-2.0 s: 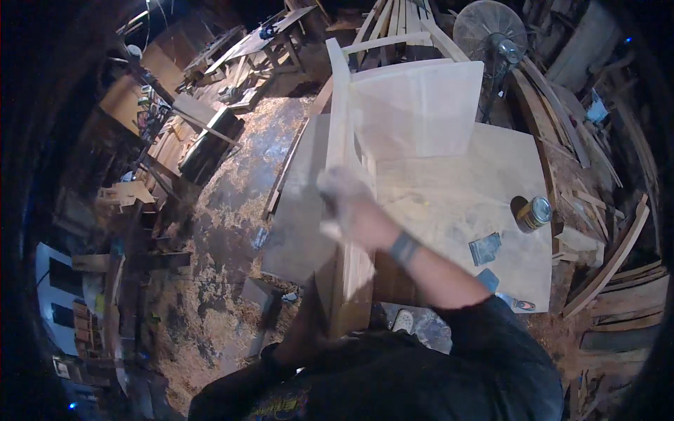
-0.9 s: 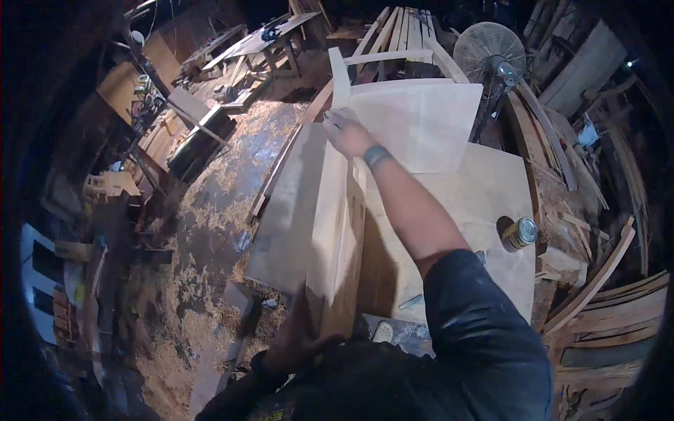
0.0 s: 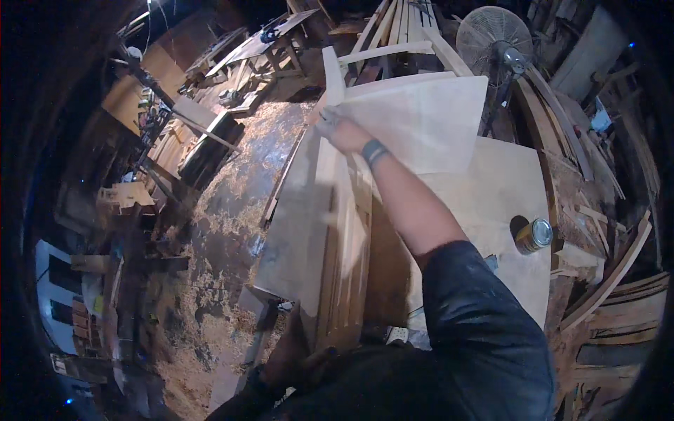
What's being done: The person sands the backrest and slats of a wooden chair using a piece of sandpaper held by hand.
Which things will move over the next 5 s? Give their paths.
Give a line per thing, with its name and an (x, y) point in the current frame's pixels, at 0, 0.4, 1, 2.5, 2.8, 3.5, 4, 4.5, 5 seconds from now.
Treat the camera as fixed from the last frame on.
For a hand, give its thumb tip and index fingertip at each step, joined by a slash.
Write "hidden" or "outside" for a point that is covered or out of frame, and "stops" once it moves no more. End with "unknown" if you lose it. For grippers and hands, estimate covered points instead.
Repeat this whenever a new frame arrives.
wooden chair with slatted backrest: (356, 174) (352, 187) (352, 187) (356, 215) (352, 202) (355, 195) (355, 184) (356, 181) (361, 183)
folded gray sandpaper: (326, 118) (323, 140) (314, 238) (331, 210) (324, 235) (326, 167) (319, 167) (307, 206) (309, 272)
left hand: (335, 351)/(292, 301) (333, 349)/(294, 301) (332, 356)/(299, 294) (284, 293)/(314, 278) (294, 290)/(306, 268) (285, 290)/(301, 273) (280, 288)/(295, 274) (271, 294)/(282, 278) (261, 293)/(280, 278)
right hand: (315, 135)/(315, 121) (316, 159)/(311, 135) (316, 261)/(313, 232) (315, 234)/(324, 210) (314, 239)/(324, 207) (308, 209)/(323, 171) (302, 216)/(302, 192) (283, 241)/(300, 211) (291, 281)/(322, 234)

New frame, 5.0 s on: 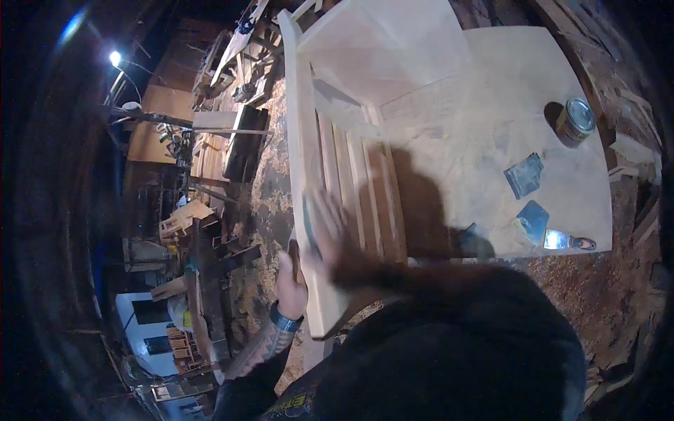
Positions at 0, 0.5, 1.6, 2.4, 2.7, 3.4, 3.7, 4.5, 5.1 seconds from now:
wooden chair with slatted backrest: (345, 116) (342, 116) (344, 128) (350, 159) (340, 157) (336, 116) (341, 107) (334, 121) (318, 149)
folded gray sandpaper: (310, 219) (318, 249) (305, 211) (325, 256) (363, 338) (508, 68) (497, 10) outside outside
left hand: (277, 251)/(300, 233) (283, 259)/(298, 241) (293, 242)/(302, 225) (310, 203)/(327, 188) (327, 260)/(344, 240) (333, 309)/(331, 274) (359, 301)/(330, 287) (329, 293)/(298, 283) (333, 284)/(320, 274)
right hand: (296, 232)/(309, 178) (307, 270)/(307, 226) (302, 236)/(299, 189) (325, 294)/(334, 249) (373, 350)/(371, 323) (510, 79)/(499, 88) (497, 14)/(490, 21) outside outside

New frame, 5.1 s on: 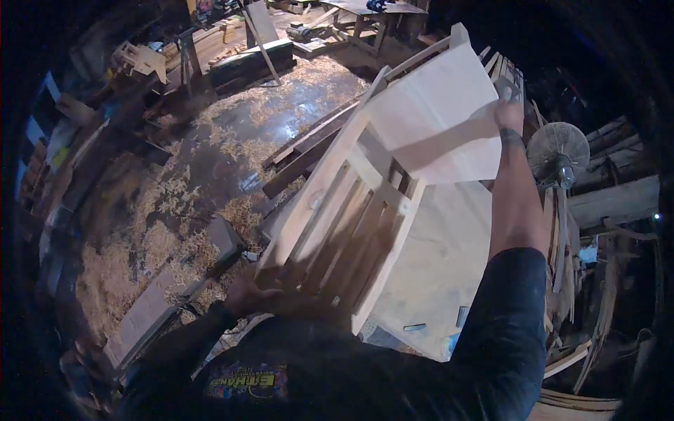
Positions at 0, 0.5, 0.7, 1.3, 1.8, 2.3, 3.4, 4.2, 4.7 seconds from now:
wooden chair with slatted backrest: (377, 179) (390, 195) (402, 203) (407, 218) (399, 208) stops
folded gray sandpaper: (507, 91) (489, 74) (499, 88) (488, 95) (345, 247) (369, 198) (378, 175) stops
left hand: (280, 293)/(262, 269) (290, 297)/(283, 272) (295, 288)/(290, 273) (295, 293)/(287, 279) (337, 237)/(343, 216) (346, 196)/(369, 193) (370, 175)/(393, 174) (373, 171)/(390, 172) (367, 171)/(387, 170)
right hand: (503, 90)/(505, 101) (480, 84)/(485, 89) (488, 97)/(495, 102) (482, 109)/(488, 107) (363, 256)/(361, 244) (381, 227)/(397, 212) (383, 237)/(403, 227) stops

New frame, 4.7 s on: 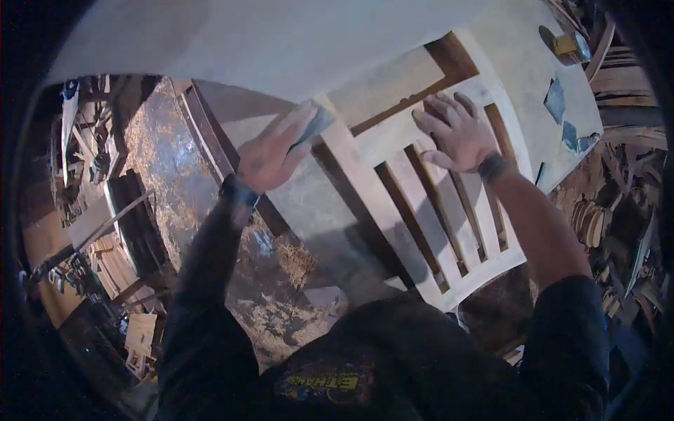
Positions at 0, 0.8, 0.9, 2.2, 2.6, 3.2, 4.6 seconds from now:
folded gray sandpaper: (314, 125) (323, 119) (310, 127) (336, 145) (332, 109) (329, 113) (340, 133)
left hand: (307, 145)/(314, 107) (315, 144)/(322, 102) (313, 143)/(320, 104) (321, 162)/(332, 126) (326, 145)/(332, 110) (323, 139)/(329, 115) (314, 163)/(333, 132)

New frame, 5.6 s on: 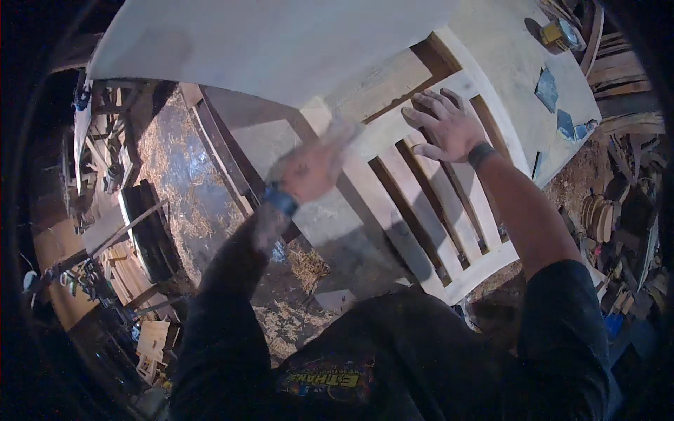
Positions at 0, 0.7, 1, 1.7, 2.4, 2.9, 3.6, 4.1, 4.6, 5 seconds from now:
folded gray sandpaper: (343, 135) (310, 121) (248, 170) (462, 78) (454, 36) (450, 40) (449, 41) (439, 50) (454, 71) (459, 73)
left hand: (333, 145)/(342, 117) (293, 144)/(293, 123) (266, 177)/(256, 156) (393, 166)/(362, 139) (390, 168)/(365, 142) (388, 169)/(362, 142) (386, 171)/(360, 144) (387, 169)/(361, 142) (391, 166)/(363, 141) (392, 165)/(364, 140)
right hand: (416, 149)/(409, 109) (417, 149)/(409, 109) (415, 146)/(408, 107) (461, 92)/(447, 66) (461, 45)/(435, 33) (451, 46)/(433, 36) (445, 50)/(426, 38) (444, 62)/(423, 52) (447, 73)/(435, 57) (456, 84)/(441, 63)

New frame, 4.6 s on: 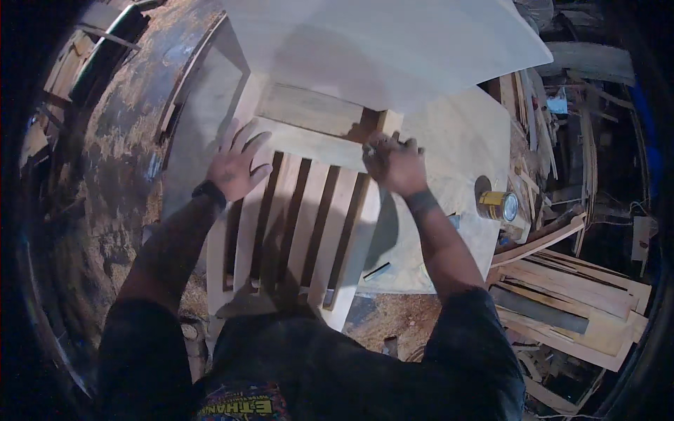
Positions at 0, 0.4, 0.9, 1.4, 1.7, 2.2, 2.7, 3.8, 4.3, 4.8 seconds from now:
folded gray sandpaper: (377, 151) (379, 156) (410, 173) (387, 131) (380, 130) (377, 144) (307, 133) (292, 129) (380, 133) (332, 311)
left hand: (265, 168)/(266, 133) (267, 168)/(267, 132) (264, 167)/(266, 131) (266, 166)/(267, 130) (266, 165)/(268, 130) (270, 166)/(269, 131) (269, 165)/(267, 127) (269, 160)/(262, 124) (265, 158)/(262, 125) (262, 153)/(260, 123)
right hand: (370, 147)/(374, 130) (368, 160)/(375, 139) (397, 175)/(403, 153) (373, 157)/(374, 138) (369, 153)/(373, 136) (375, 148)/(371, 136) (302, 141)/(306, 123) (293, 140)/(299, 123) (376, 152)/(382, 126) (336, 313)/(338, 291)

